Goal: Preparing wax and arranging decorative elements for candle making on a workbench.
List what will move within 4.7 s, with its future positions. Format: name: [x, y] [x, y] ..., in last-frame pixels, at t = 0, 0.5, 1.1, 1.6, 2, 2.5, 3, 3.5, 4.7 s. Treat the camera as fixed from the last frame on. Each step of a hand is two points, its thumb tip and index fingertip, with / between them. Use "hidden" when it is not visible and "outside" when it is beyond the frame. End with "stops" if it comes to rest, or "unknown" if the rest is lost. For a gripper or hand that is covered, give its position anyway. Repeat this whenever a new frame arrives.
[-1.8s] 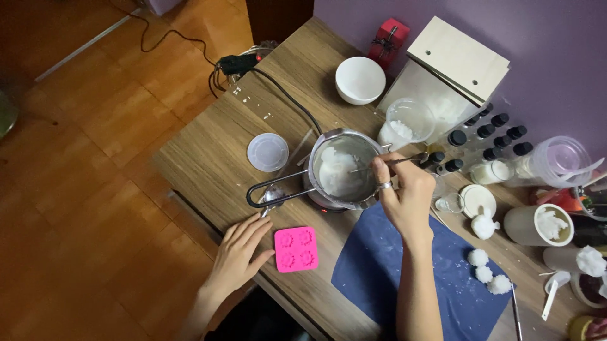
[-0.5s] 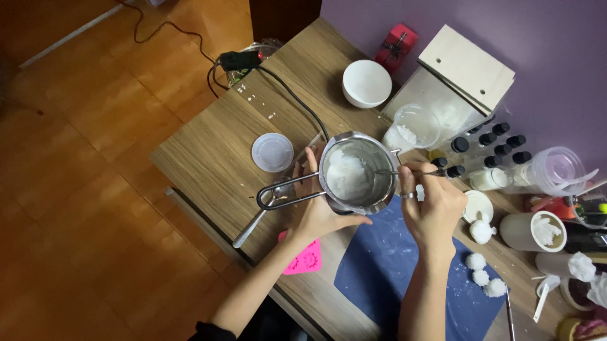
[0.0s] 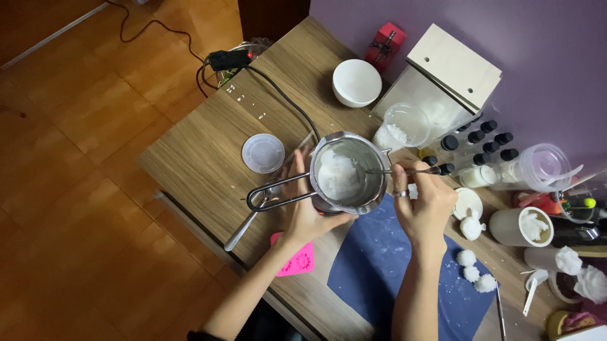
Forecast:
long thin metal stirring spoon: [402, 171] [394, 172] [392, 168] [453, 203] [478, 208] [412, 157] [396, 148] [402, 150] [390, 117]
left hand: [357, 216]/[295, 151] [345, 222]/[328, 172] [365, 219]/[333, 138] [359, 170]/[366, 152] [404, 191]/[376, 197] [327, 153]/[322, 138] [320, 145]/[330, 126] [320, 149]/[328, 126] [328, 144]/[352, 123]
right hand: [399, 164]/[396, 172] [393, 165]/[391, 174] [390, 162]/[390, 166] [470, 206]/[450, 194] [505, 218]/[485, 204] [405, 152]/[400, 152] [385, 145]/[381, 148] [393, 144]/[387, 146] [382, 117]/[379, 122]

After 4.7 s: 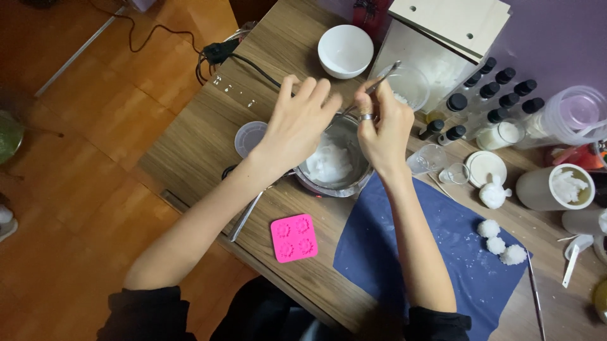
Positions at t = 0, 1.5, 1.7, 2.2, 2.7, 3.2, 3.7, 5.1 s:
long thin metal stirring spoon: [370, 89] [404, 100] [401, 113] [431, 148] [409, 152] [401, 148] [384, 137] [375, 132]
thin white wax sheet: [328, 160] [339, 150] [342, 144] [339, 135] [326, 143] [327, 143] [317, 134] [317, 133]
left hand: [313, 128]/[332, 101] [338, 125]/[333, 122] [339, 122]/[338, 118] [332, 121]/[328, 126] [319, 149]/[326, 148] [321, 147]/[329, 132] [313, 130]/[321, 120] [322, 122]/[325, 117]
right hand: [360, 91]/[360, 96] [398, 95]/[390, 99] [398, 109]/[398, 113] [418, 141]/[418, 134] [395, 140]/[399, 145] [387, 136]/[390, 142] [374, 132]/[383, 140] [375, 126]/[373, 125]

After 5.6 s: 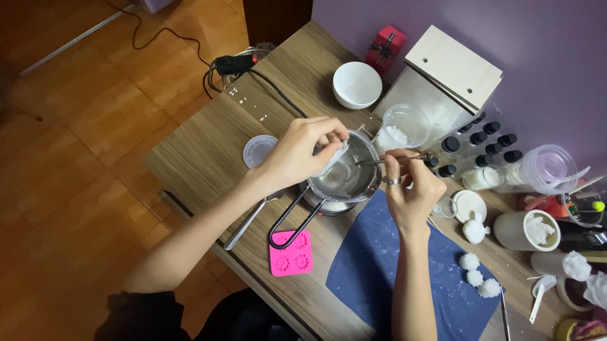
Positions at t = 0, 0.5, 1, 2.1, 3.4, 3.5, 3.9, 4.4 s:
long thin metal stirring spoon: [393, 160] [393, 163] [392, 162] [397, 167] [409, 176] [410, 175] [418, 176] [423, 178]
thin white wax sheet: [332, 158] [331, 161] [332, 161] [333, 163] [346, 160] [345, 159] [347, 168] [348, 166]
left hand: [338, 145]/[345, 141] [338, 146]/[345, 141] [339, 147]/[345, 143] [332, 149]/[347, 146] [332, 152]/[356, 140] [328, 153]/[345, 146] [334, 158]/[344, 160] [335, 155]/[344, 159]
right hand: [391, 154]/[391, 154] [387, 157]/[389, 164] [386, 155]/[388, 159] [394, 166]/[394, 169] [413, 171]/[411, 167] [415, 171]/[413, 168] [419, 171]/[417, 168] [425, 171]/[419, 168]

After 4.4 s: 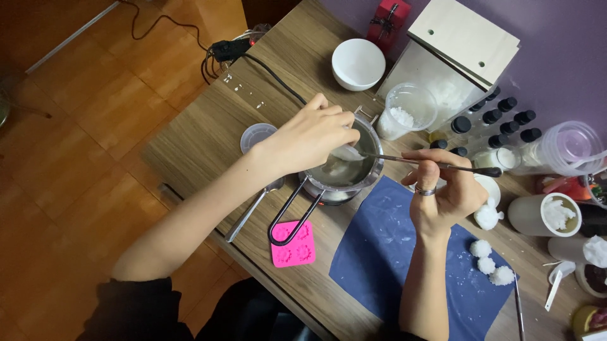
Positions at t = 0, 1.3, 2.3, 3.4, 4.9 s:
long thin metal stirring spoon: [425, 163] [442, 162] [414, 144] [387, 157] [386, 150]
thin white wax sheet: [346, 152] [345, 146] [345, 156] [340, 142] [345, 134]
left hand: [332, 141]/[342, 145] [330, 128]/[341, 128] [340, 138]/[337, 143] [330, 117]/[342, 116] [329, 130]/[315, 140]
right hand: [426, 156]/[421, 152] [453, 159]/[444, 154] [387, 144]/[390, 132] [363, 147]/[365, 144] [355, 142]/[355, 137]

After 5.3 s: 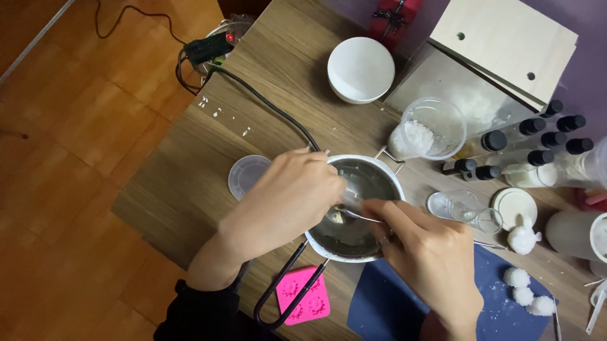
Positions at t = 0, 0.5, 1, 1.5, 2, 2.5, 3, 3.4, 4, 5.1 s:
long thin metal stirring spoon: [408, 228] [409, 229] [409, 232] [406, 231] [411, 229] [545, 271] [404, 252] [399, 246] [398, 249] [415, 250]
thin white wax sheet: [349, 195] [349, 198] [347, 210] [352, 199] [349, 204] [351, 205] [351, 202] [355, 195] [359, 199] [352, 224]
left hand: [331, 187]/[322, 208] [327, 188]/[319, 208] [321, 198]/[317, 214] [328, 187]/[315, 207] [325, 189]/[320, 209] [317, 190]/[323, 204] [320, 189]/[323, 206] [335, 195]/[337, 207] [338, 192]/[340, 219] [328, 213]/[337, 218]
right hand: [384, 214]/[367, 211] [379, 213]/[367, 212] [373, 230]/[367, 224] [372, 223]/[364, 220] [376, 219]/[365, 214] [585, 297]/[507, 223] [399, 249]/[386, 250] [392, 245]/[383, 246] [382, 237]/[374, 244] [478, 264]/[449, 216]

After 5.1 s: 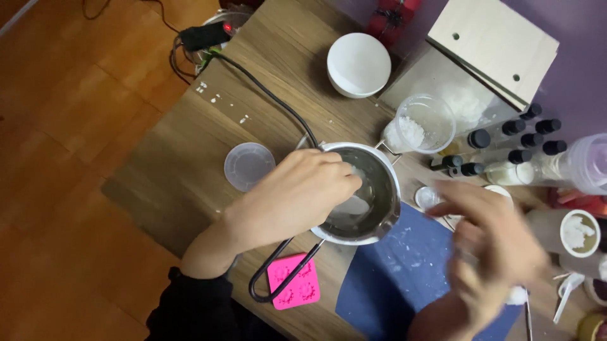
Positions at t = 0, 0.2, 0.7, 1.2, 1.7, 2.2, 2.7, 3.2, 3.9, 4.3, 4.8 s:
long thin metal stirring spoon: [411, 225] [413, 226] [402, 216] [413, 218] [422, 208] [420, 201] [416, 197] [417, 199] [430, 230] [420, 214] [421, 184]
thin white wax sheet: [350, 204] [356, 207] [348, 221] [352, 214] [358, 206] [355, 193] [351, 187] [349, 187] [361, 195] [362, 195] [370, 199]
left hand: [327, 193]/[336, 198] [333, 191]/[337, 198] [364, 209]/[357, 203] [363, 199]/[355, 200] [364, 200]/[351, 189] [362, 175]/[359, 172] [360, 163]/[357, 158] [354, 157]/[355, 151] [364, 168]/[366, 158] [364, 190]/[366, 178] [372, 194]/[374, 191]
right hand: [469, 232]/[443, 193] [362, 222]/[370, 195] [363, 209]/[374, 204] [369, 208]/[380, 208] [373, 195]/[386, 193] [366, 193]/[382, 189] [376, 184]/[386, 194] [376, 184]/[384, 193] [372, 208]/[383, 199] [381, 197]/[386, 193] [381, 183]/[388, 186]

